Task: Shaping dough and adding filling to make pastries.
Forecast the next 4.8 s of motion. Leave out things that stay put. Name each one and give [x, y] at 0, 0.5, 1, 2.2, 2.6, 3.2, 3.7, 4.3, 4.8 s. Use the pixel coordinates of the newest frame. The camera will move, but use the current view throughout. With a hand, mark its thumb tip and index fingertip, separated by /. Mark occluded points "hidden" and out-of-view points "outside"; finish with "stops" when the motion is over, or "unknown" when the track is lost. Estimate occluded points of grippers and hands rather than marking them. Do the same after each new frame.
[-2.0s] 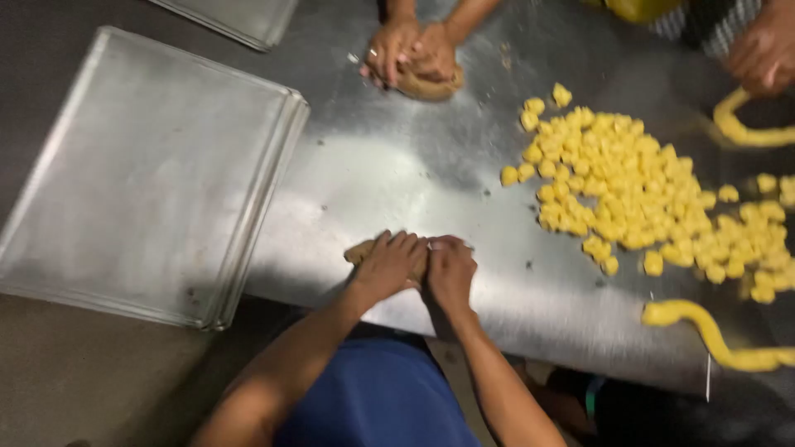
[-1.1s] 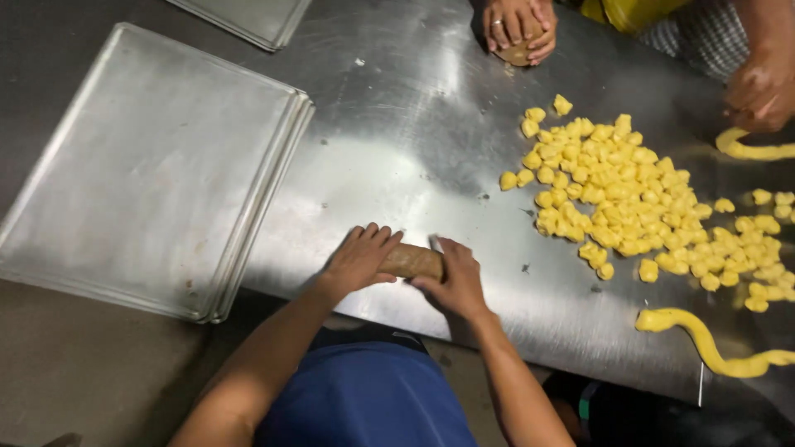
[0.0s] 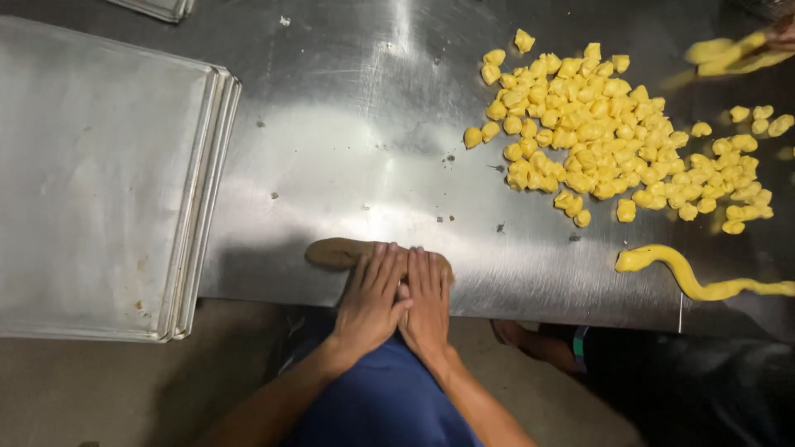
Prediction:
brown filling log: [379, 258] [380, 236] [376, 241] [379, 246] [375, 258] [372, 276] [374, 265] [351, 240] [350, 238]
left hand: [412, 298]/[401, 251] [417, 250]/[412, 219] [405, 248]/[416, 233] [405, 265]/[418, 245] [405, 269]/[408, 247] [406, 290]/[408, 254] [361, 299]/[361, 245] [342, 264]/[353, 216] [380, 258]/[385, 226]
right hand: [402, 287]/[412, 256] [418, 237]/[420, 217] [428, 257]/[430, 230] [429, 263]/[433, 248] [421, 249]/[421, 246] [423, 266]/[420, 260] [423, 263]/[423, 248] [397, 264]/[398, 229] [417, 259]/[410, 229]

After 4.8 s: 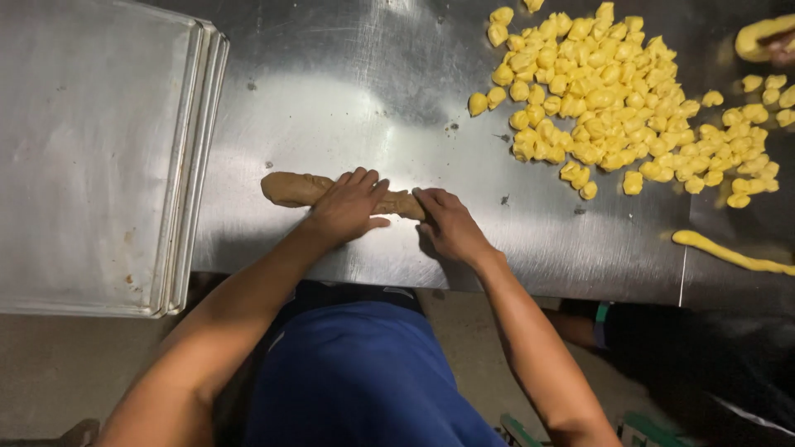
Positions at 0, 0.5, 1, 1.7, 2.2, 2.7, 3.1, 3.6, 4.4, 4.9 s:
brown filling log: [350, 196] [348, 202] [350, 220] [357, 197] [351, 182] [357, 186] [331, 179] [331, 179] [335, 159] [338, 145]
left hand: [382, 217]/[388, 183] [420, 219]/[403, 187] [434, 229]/[424, 194] [447, 194]/[441, 159] [416, 214]/[431, 197] [291, 251]/[280, 222] [62, 294]/[60, 285] [34, 261]/outside [294, 162]/[305, 127] [372, 170]/[375, 124]
right hand: [422, 218]/[414, 186] [416, 213]/[425, 189] [436, 221]/[443, 197] [457, 207]/[462, 186] [459, 221]/[454, 203] [463, 214]/[465, 192] [301, 210]/[293, 197] [314, 213]/[309, 199] [418, 190]/[417, 166] [445, 186]/[448, 160]

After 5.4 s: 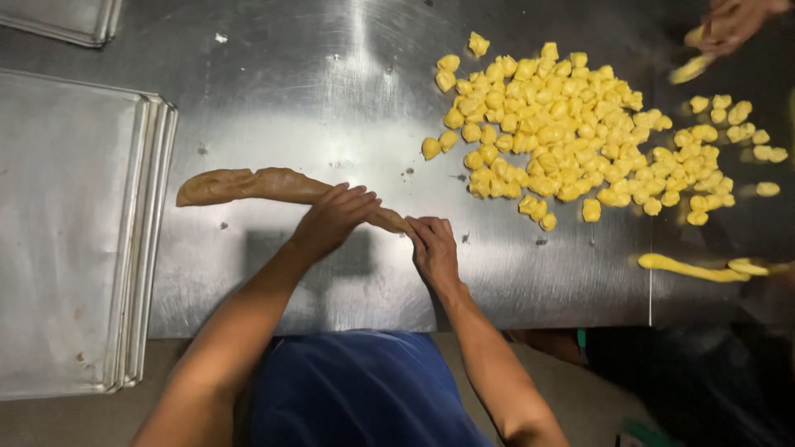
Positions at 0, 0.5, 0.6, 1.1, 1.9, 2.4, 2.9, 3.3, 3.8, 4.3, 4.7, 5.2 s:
brown filling log: [302, 190] [304, 179] [310, 189] [309, 186] [332, 196] [332, 196] [332, 196] [332, 196] [332, 196] [332, 196] [332, 196] [346, 196]
yellow dough piece: [431, 148] [431, 148] [431, 148] [431, 148] [437, 145] [449, 145] [440, 150] [424, 193] [354, 324] [338, 347] [380, 335] [319, 321]
left hand: [357, 220]/[376, 202] [395, 217]/[397, 188] [389, 247]/[394, 211] [406, 222]/[409, 196] [372, 277]/[374, 254] [372, 293]/[373, 274] [349, 303]/[347, 278] [368, 308]/[357, 283] [348, 320]/[348, 313] [333, 344]/[353, 327] [374, 344]/[387, 331] [310, 318]/[316, 309]
right hand: [414, 230]/[408, 214] [396, 217]/[404, 191] [393, 234]/[403, 206] [410, 223]/[418, 201] [454, 164]/[441, 136] [429, 186]/[429, 188] [448, 159]/[441, 138] [428, 196]/[422, 184] [353, 325]/[354, 315] [346, 340]/[337, 340] [381, 325]/[376, 327] [435, 269]/[451, 248]

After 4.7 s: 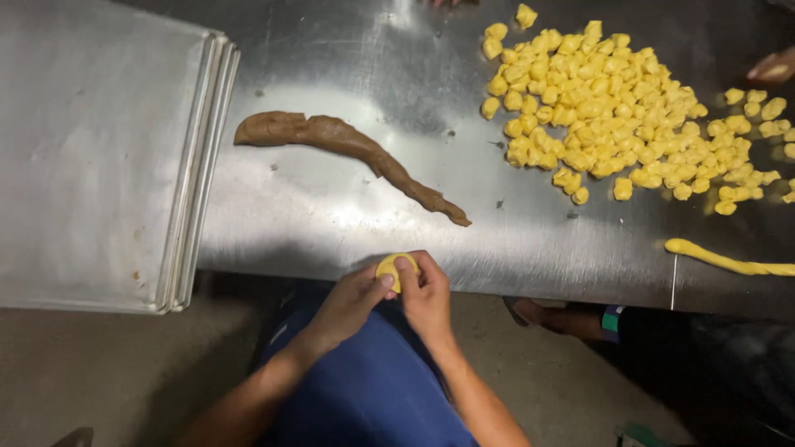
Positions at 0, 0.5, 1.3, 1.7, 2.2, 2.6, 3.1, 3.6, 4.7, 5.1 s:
brown filling log: [363, 148] [369, 140] [348, 138] stops
yellow dough piece: [395, 271] [335, 256] [348, 241] [382, 225] [366, 215] [361, 219] [367, 216] [374, 221] [337, 228] [331, 224]
small piece of brown filling: hidden hidden [478, 215] [394, 225] [374, 223] [365, 221] [370, 221] [376, 220] hidden hidden
left hand: [389, 277]/[402, 269] [327, 250]/[332, 246] [350, 235]/[355, 229] [378, 216]/[393, 218] [366, 221]/[375, 204] [359, 223]/[368, 201] [360, 215]/[368, 191] [370, 235]/[371, 205] [329, 230]/[336, 221] [326, 221]/[329, 222]
right hand: [396, 262]/[390, 264] [452, 220]/[470, 201] [472, 211]/[474, 207] [394, 238]/[402, 215] [376, 230]/[375, 208] [368, 233]/[380, 197] [366, 227]/[382, 203] [389, 222]/[394, 217] [338, 225]/[336, 215] [336, 225]/[339, 220]

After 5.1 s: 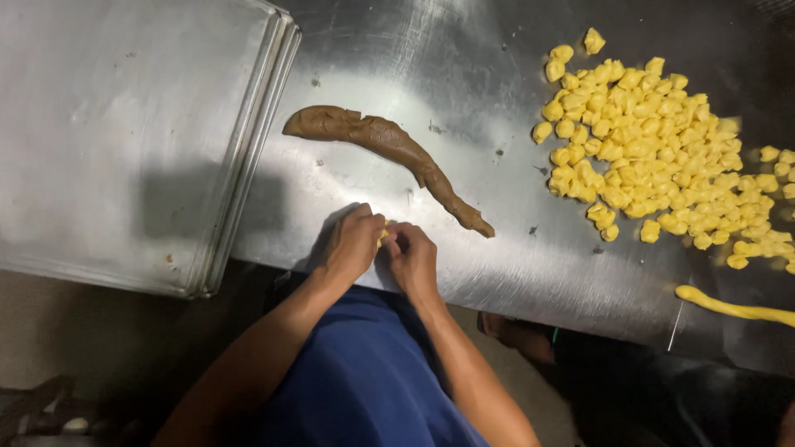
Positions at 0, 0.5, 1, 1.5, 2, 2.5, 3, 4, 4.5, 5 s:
yellow dough piece: [384, 235] [381, 234] [381, 228] [380, 204] [160, 6] outside outside stops
yellow dough piece: hidden hidden hidden hidden hidden hidden hidden [404, 240] [364, 260] [344, 257]
left hand: [378, 230]/[379, 230] [348, 226]/[352, 217] [367, 235]/[364, 218] [328, 243]/[334, 233] [123, 244]/[126, 230] [81, 226]/[84, 210] [212, 218]/[220, 206] [393, 234]/[396, 230] [359, 268]/[372, 267] [345, 249]/[352, 248]
right hand: [387, 235]/[391, 231] [403, 202]/[410, 182] [417, 195]/[428, 174] [383, 195]/[380, 183] outside outside [447, 125]/[448, 123] [407, 242]/[414, 227] [368, 252]/[367, 251] [482, 246]/[503, 232]

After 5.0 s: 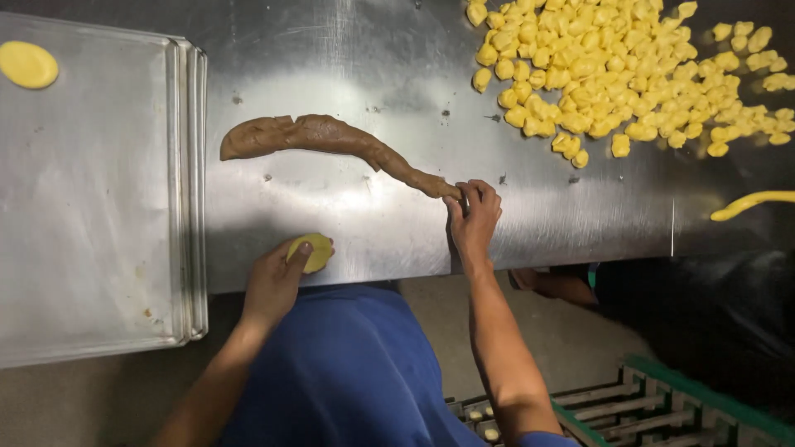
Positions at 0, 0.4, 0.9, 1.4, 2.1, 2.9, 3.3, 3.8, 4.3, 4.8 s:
brown filling log: [350, 140] [337, 134] [329, 131] stops
yellow dough piece: [311, 252] [326, 249] [306, 225] [253, 227] [290, 244] [301, 242] [301, 244] [301, 237] [286, 237] [293, 226]
small piece of brown filling: hidden [451, 191] [337, 232] [265, 233] hidden hidden hidden hidden hidden hidden
left hand: [307, 244]/[317, 242] [329, 249]/[330, 233] [298, 221]/[314, 209] [258, 232]/[270, 202] [282, 245]/[299, 208] [296, 251]/[294, 237] [298, 242]/[299, 235] [292, 236]/[296, 224] [268, 247]/[266, 242] [280, 241]/[274, 224]
right hand: [447, 202]/[462, 183] [442, 191]/[445, 178] [333, 243]/[340, 212] [265, 244]/[256, 226] [296, 241]/[305, 226] [314, 245]/[314, 233] [309, 242]/[313, 228] [311, 236]/[317, 233] [297, 193]/[291, 165] [326, 212]/[322, 223]

